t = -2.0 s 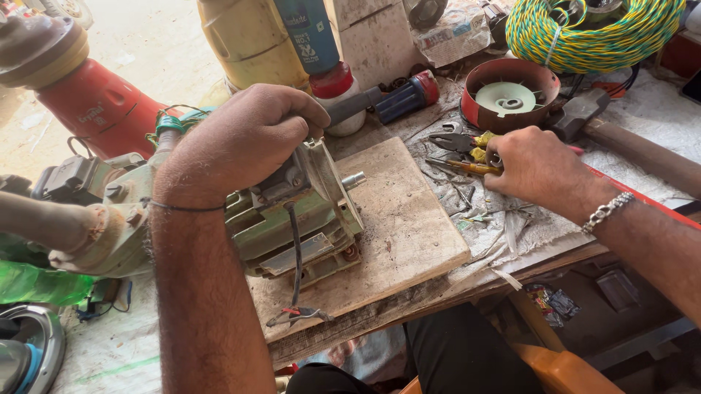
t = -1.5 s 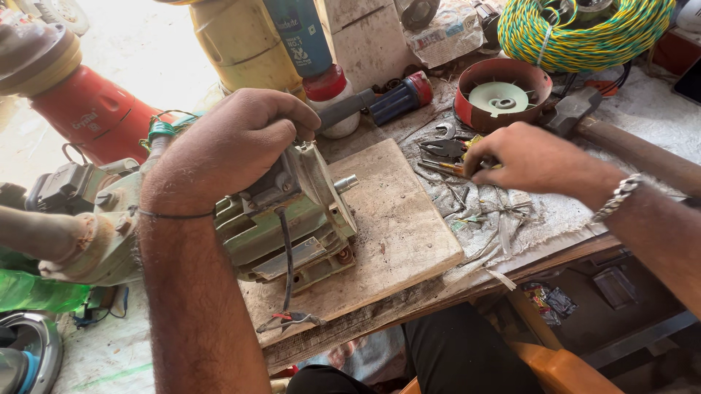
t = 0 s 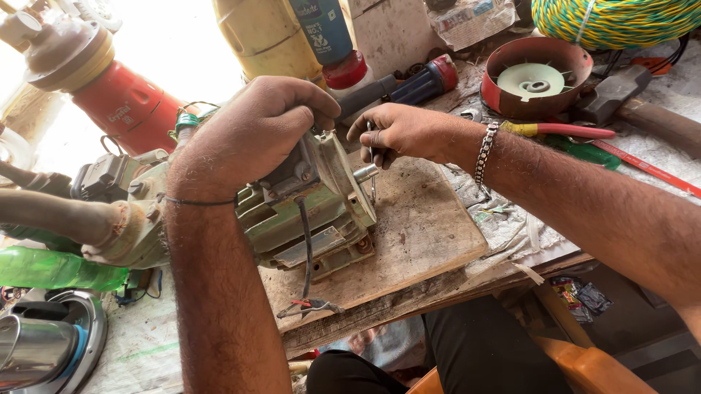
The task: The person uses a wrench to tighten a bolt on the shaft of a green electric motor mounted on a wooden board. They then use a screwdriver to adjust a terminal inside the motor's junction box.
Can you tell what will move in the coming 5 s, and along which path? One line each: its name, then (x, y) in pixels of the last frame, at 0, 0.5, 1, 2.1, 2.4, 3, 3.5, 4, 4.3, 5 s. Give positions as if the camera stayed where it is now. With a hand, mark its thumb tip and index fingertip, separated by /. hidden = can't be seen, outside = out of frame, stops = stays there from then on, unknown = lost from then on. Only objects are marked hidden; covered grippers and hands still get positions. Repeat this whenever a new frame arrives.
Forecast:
small steel open-ended wrench: (372, 162) (366, 163) (361, 170) (361, 172) (360, 174) (364, 172) (365, 172) (375, 139) (382, 142) (367, 165)
right hand: (358, 138)/(350, 141) (351, 141)/(345, 145) (349, 144)/(345, 132) (348, 146)/(348, 139) (349, 162)/(340, 136) (369, 190)/(351, 142) (370, 179)/(353, 147) (367, 140)/(357, 125) (387, 119)/(376, 112) (356, 139)/(349, 140)

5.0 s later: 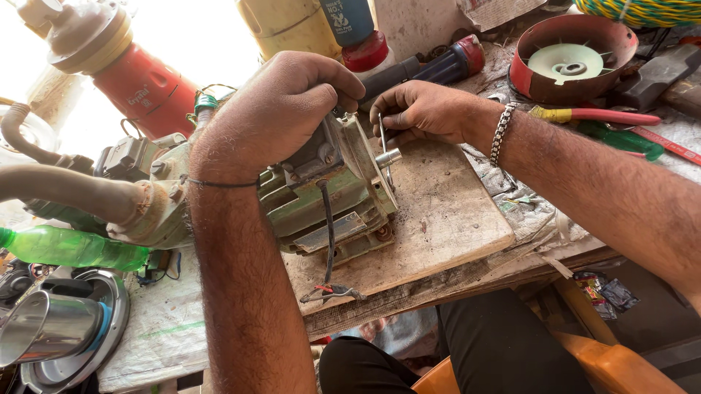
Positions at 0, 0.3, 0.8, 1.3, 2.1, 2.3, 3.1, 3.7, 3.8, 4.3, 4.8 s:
small steel open-ended wrench: (386, 151) (384, 155) (385, 168) (385, 152) stops
right hand: (375, 124)/(368, 124) (375, 139)/(362, 132) (361, 146)/(358, 135) (364, 132)/(365, 129) (365, 122)/(367, 119) (359, 125)/(361, 121) (365, 128)/(367, 122) (365, 125)/(368, 120) (363, 126)/(366, 121) (364, 128)/(367, 124) (366, 118)/(365, 120)

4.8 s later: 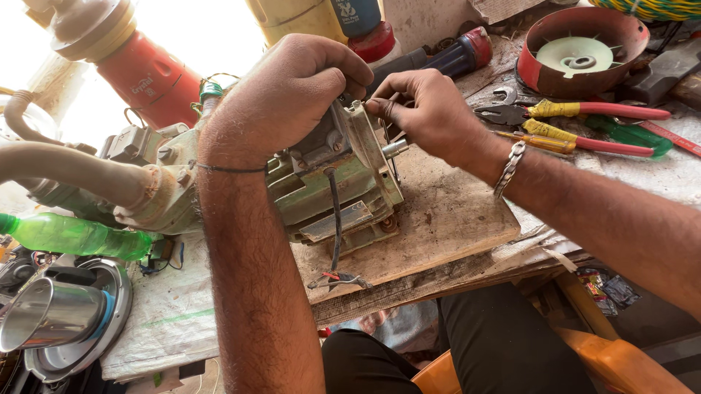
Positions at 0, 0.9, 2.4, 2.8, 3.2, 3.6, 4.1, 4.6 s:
small steel open-ended wrench: (390, 144) hidden (406, 118) (387, 138) (405, 121) (390, 141) (387, 155) (390, 152)
right hand: (371, 108)/(371, 111) (374, 77)/(379, 112) (406, 99)/(399, 93) (373, 119)/(368, 119) (390, 99)/(381, 101) (370, 109)/(365, 114) (365, 127)/(363, 122) (372, 113)/(373, 116)

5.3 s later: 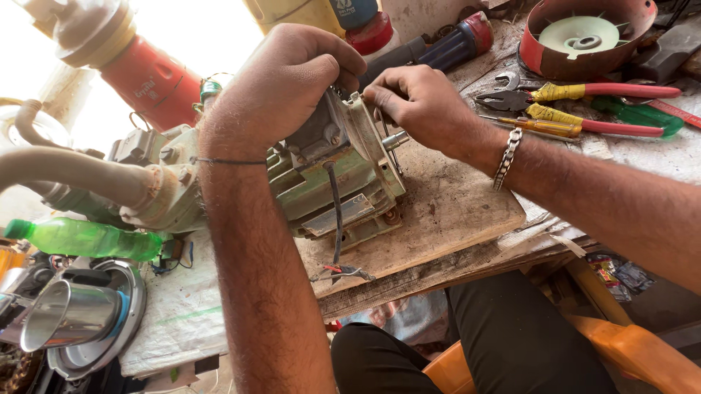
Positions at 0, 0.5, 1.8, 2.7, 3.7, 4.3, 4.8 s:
small steel open-ended wrench: (390, 142) (392, 138) (403, 112) (399, 126) (389, 139) (387, 138) (392, 134)
right hand: (370, 95)/(367, 102) (380, 106)/(377, 109) (399, 85)/(388, 79) (390, 101)/(383, 105) (377, 117)/(368, 113) (381, 114)/(368, 95) (375, 95)/(370, 100)

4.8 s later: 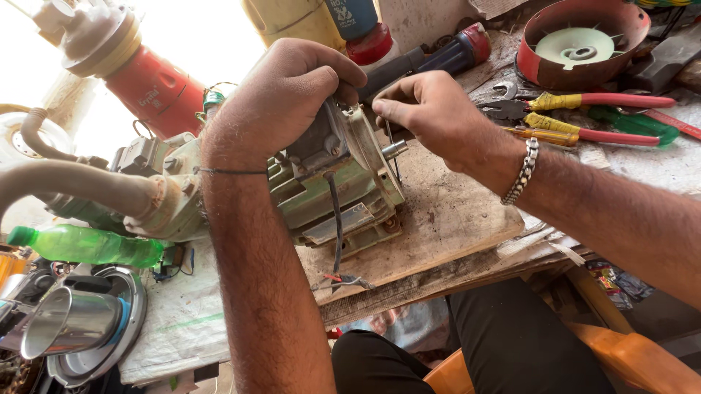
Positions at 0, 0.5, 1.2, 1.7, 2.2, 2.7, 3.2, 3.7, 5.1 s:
small steel open-ended wrench: (392, 142) (398, 146) (394, 132) (402, 126) (395, 140) (396, 138) (391, 140) (391, 143) (398, 151)
right hand: (375, 105)/(371, 110) (387, 118)/(379, 116) (387, 114)/(382, 110) (398, 103)/(388, 87) (391, 123)/(380, 112) (390, 125)/(379, 115) (380, 121)/(371, 120) (380, 128)/(374, 125) (386, 137)/(380, 116)

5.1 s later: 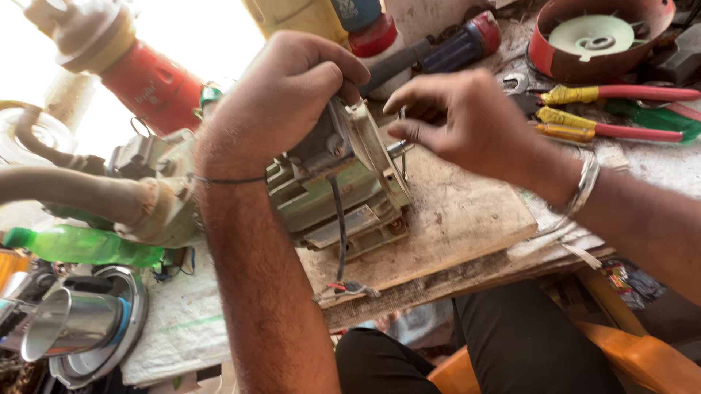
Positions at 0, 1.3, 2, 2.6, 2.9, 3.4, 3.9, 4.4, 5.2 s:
small steel open-ended wrench: (403, 147) (399, 140) (399, 141) (398, 136) (393, 147) (394, 147) (394, 152) (389, 148) (387, 145)
right hand: (391, 131)/(384, 109) (384, 120)/(384, 112) (395, 113)/(383, 100) (384, 106)/(377, 102) (372, 118)/(365, 109) (412, 128)/(399, 123) (393, 127)/(383, 125) (381, 129)/(375, 111) (377, 117)/(372, 100)

